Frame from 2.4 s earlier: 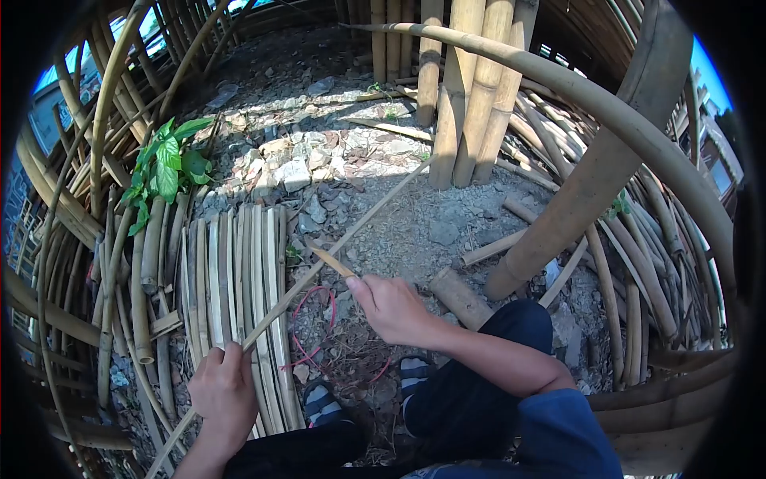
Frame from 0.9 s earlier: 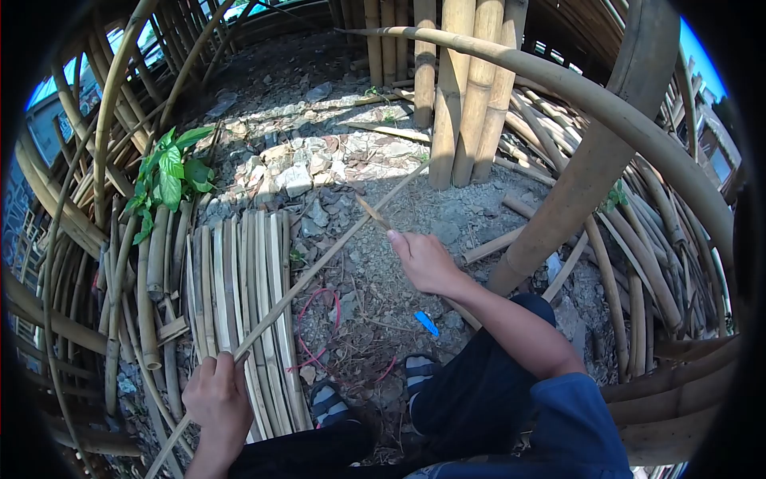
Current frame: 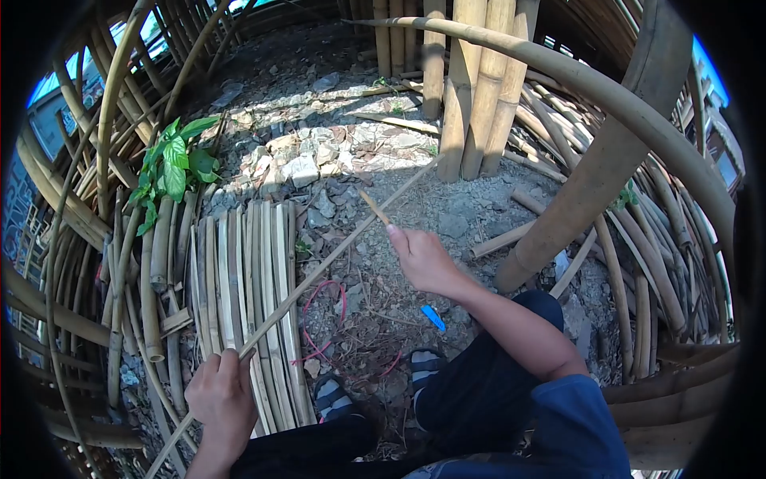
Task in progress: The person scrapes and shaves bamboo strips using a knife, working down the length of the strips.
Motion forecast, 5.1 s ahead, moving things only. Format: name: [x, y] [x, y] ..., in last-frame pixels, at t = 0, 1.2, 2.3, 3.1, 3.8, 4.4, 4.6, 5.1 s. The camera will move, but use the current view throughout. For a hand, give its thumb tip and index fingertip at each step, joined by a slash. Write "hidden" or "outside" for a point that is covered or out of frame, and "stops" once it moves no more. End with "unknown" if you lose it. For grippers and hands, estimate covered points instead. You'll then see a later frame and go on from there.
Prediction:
long flat bamboo strip: [287, 304] [266, 322] [250, 175] [317, 147] [292, 197] [311, 221] [314, 222] [339, 205]
green-handled knife: [387, 222] [455, 186] [347, 253] [349, 221] [402, 152] [379, 173] [370, 185] [439, 145]
left hand: [243, 359]/[233, 370] [237, 352]/[221, 364] [236, 85]/[220, 85] [340, 323]/[364, 322] [224, 369]/[222, 390] [255, 354]/[238, 357] [270, 329]/[252, 328] [250, 329]/[232, 339]
right hand: [392, 227]/[402, 253] [450, 193]/[467, 195] [334, 290]/[326, 293] [328, 250]/[314, 245] [378, 145]/[362, 151] [344, 176]/[344, 197] [336, 191]/[342, 212] [404, 142]/[396, 151]

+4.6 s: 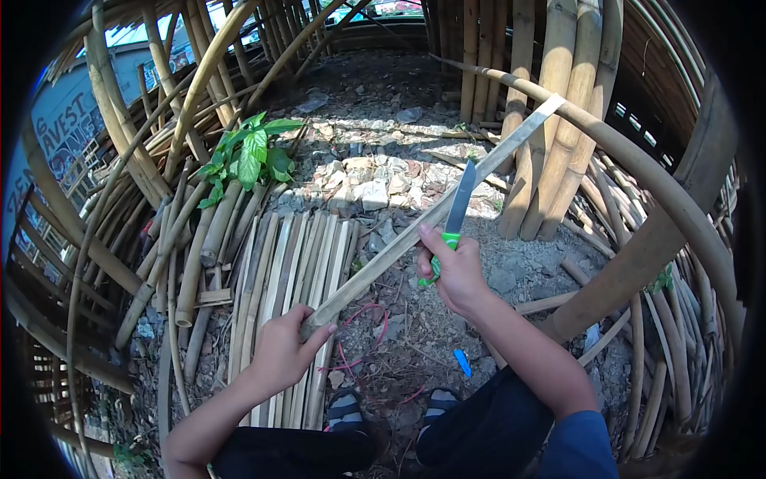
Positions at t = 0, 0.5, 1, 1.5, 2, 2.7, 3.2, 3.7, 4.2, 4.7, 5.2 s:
long flat bamboo strip: [397, 249] [421, 240] [402, 242] [329, 294] [339, 308] [342, 295] [346, 301] [349, 301] [345, 313] [350, 304] [346, 308]
green-handled knife: [452, 230] [514, 209] [523, 208] [403, 277] [376, 304] [432, 243] [477, 221] [404, 283] [451, 241] [457, 241] [407, 293]
left hand: [330, 331]/[311, 325] [307, 325]/[286, 329] [293, 321]/[271, 321] [290, 342]/[266, 354] [306, 350]/[279, 366] [288, 359]/[265, 378] [282, 364]/[257, 381] [288, 360]/[263, 380] [283, 371]/[259, 389] stops
right hand: [423, 228]/[423, 247] [488, 200]/[478, 206] [532, 200]/[501, 218] [404, 281]/[415, 298] [375, 311]/[395, 318] [433, 250]/[447, 262] [479, 222]/[487, 239] [410, 281]/[426, 290] [444, 248]/[458, 258] [460, 246]/[466, 262] [406, 302]/[422, 304]

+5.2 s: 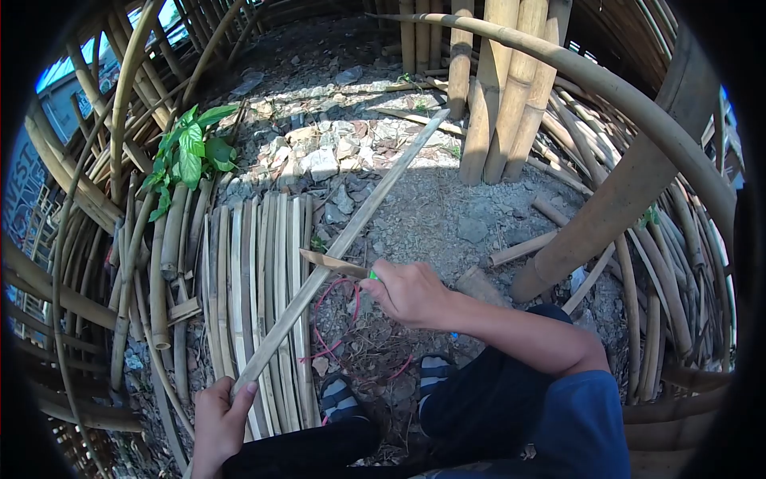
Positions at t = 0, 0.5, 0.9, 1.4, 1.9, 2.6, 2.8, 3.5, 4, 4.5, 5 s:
long flat bamboo strip: [299, 303] [295, 299] [299, 294] [296, 307] [302, 313] [296, 294] [294, 285] [305, 298] [289, 283] [293, 287] [291, 293]
green-handled knife: [363, 273] [404, 211] [422, 179] [413, 190] [459, 170] [429, 187] [423, 170] [456, 173] [499, 171] [513, 153] [517, 150]
left hand: [251, 383]/[236, 411] [241, 385]/[228, 412] [246, 386]/[236, 408] [247, 389]/[235, 413] [250, 397]/[238, 421] [240, 388]/[237, 408] [240, 386]/[237, 405] [245, 392]/[233, 413] [231, 385]/[221, 409] [238, 380]/[226, 404] [241, 375]/[224, 399]
right hand: [364, 284]/[384, 282] [400, 219]/[419, 220] [421, 188]/[438, 193] [411, 199]/[426, 207] [459, 172]/[471, 188] [429, 193]/[445, 201] [427, 174]/[445, 186] [451, 180]/[462, 193] [500, 170]/[506, 187] [516, 147]/[498, 165] [526, 144]/[502, 152]

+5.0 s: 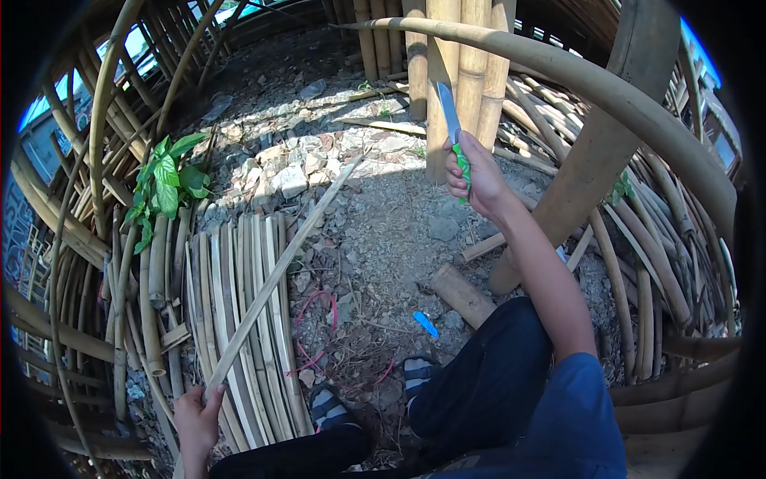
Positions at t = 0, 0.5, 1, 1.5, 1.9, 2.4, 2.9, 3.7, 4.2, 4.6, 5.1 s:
long flat bamboo strip: [256, 309] [257, 314] [260, 317] [259, 321] [260, 321] [262, 324] [260, 324] [263, 325] [266, 325] [262, 325] [250, 324]
green-handled knife: [456, 143] [492, 239] [478, 261] [483, 246] [481, 267] [483, 261] [481, 271] [476, 278] [487, 265] [484, 264] [479, 214]
left hand: [219, 388]/[206, 411] [224, 376]/[210, 399] [229, 370]/[212, 393] [231, 370]/[216, 393] [231, 370]/[216, 392] [232, 375]/[218, 397] [231, 372]/[220, 393] [232, 373]/[217, 395] [234, 377]/[224, 398] [232, 373]/[217, 396] [224, 378]/[211, 401]
right hand: [465, 135]/[441, 148] [489, 226]/[491, 235] [480, 249]/[483, 256] [495, 238]/[498, 245] [493, 253]/[499, 265] [492, 251]/[498, 261] [487, 262]/[495, 273] [478, 268]/[484, 272] [494, 256]/[493, 260] [485, 260]/[490, 265] [493, 181]/[466, 186]

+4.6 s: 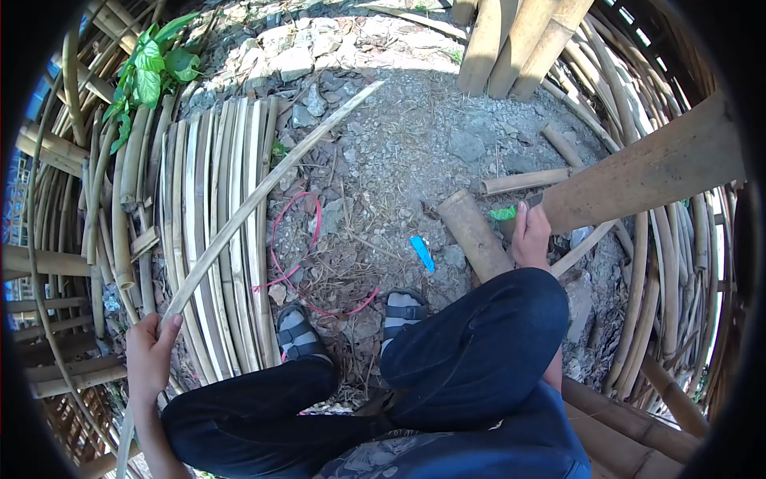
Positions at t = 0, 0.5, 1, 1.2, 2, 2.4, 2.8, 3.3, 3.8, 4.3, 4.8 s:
long flat bamboo strip: [215, 247] [189, 257] [178, 223] [182, 221] [193, 228] [185, 228] [168, 188] [182, 217] [177, 221] [187, 226] [194, 228]
green-handled knife: [516, 211] [563, 158] [464, 83] [484, 66] [373, 83] [460, 19] [479, 49] [432, 58] [422, 72] [435, 80] [422, 88]
left hand: [176, 315]/[160, 345] [159, 333]/[149, 361] [142, 343]/[132, 363] [144, 342]/[135, 362] [150, 353]/[140, 380] [145, 360]/[138, 382] [138, 337]/[137, 364] [149, 331]/[144, 356] [150, 326]/[145, 355] [156, 329]/[150, 351] [160, 332]/[154, 356]
right hand: [520, 207]/[522, 214] [597, 120]/[556, 108] [488, 31]/[424, 57] [509, 44]/[456, 55] [356, 87]/[398, 107] [433, 37]/[458, 63] [488, 48]/[481, 75] [406, 80]/[441, 45] [437, 51]/[408, 57] [433, 58]/[430, 71] [426, 65]/[424, 81]

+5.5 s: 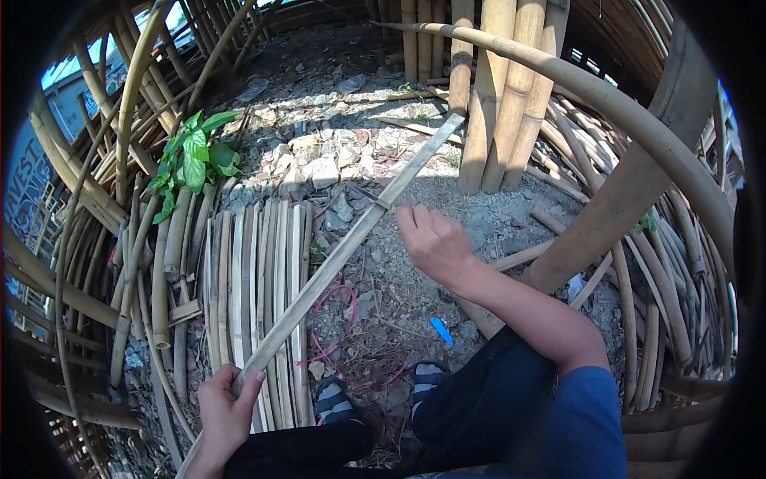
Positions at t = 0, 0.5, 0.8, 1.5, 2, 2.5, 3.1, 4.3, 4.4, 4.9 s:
long flat bamboo strip: [305, 298] [302, 305] [300, 301] [301, 306] [301, 308] [296, 296] [301, 300] [264, 282] [264, 280] [277, 303]
green-handled knife: [395, 210] [412, 194] [403, 206] [427, 188] [427, 191] [444, 179] [418, 194] [486, 186] [477, 186] [462, 183]
left hand: [255, 375]/[246, 391] [250, 380]/[243, 397] [250, 377]/[243, 398] [250, 384]/[244, 404] [250, 384]/[242, 405] [246, 377]/[238, 398] [247, 380]/[239, 399] [224, 375]/[219, 397] [225, 374]/[220, 396] [237, 368]/[227, 386]
right hand: [412, 222]/[412, 215] [428, 204]/[428, 200] [419, 218]/[420, 214] [441, 197]/[441, 193] [432, 199]/[439, 199] [448, 178]/[450, 199] [420, 199]/[438, 205] [484, 183]/[494, 201] [471, 181]/[481, 199] [473, 170]/[447, 186]

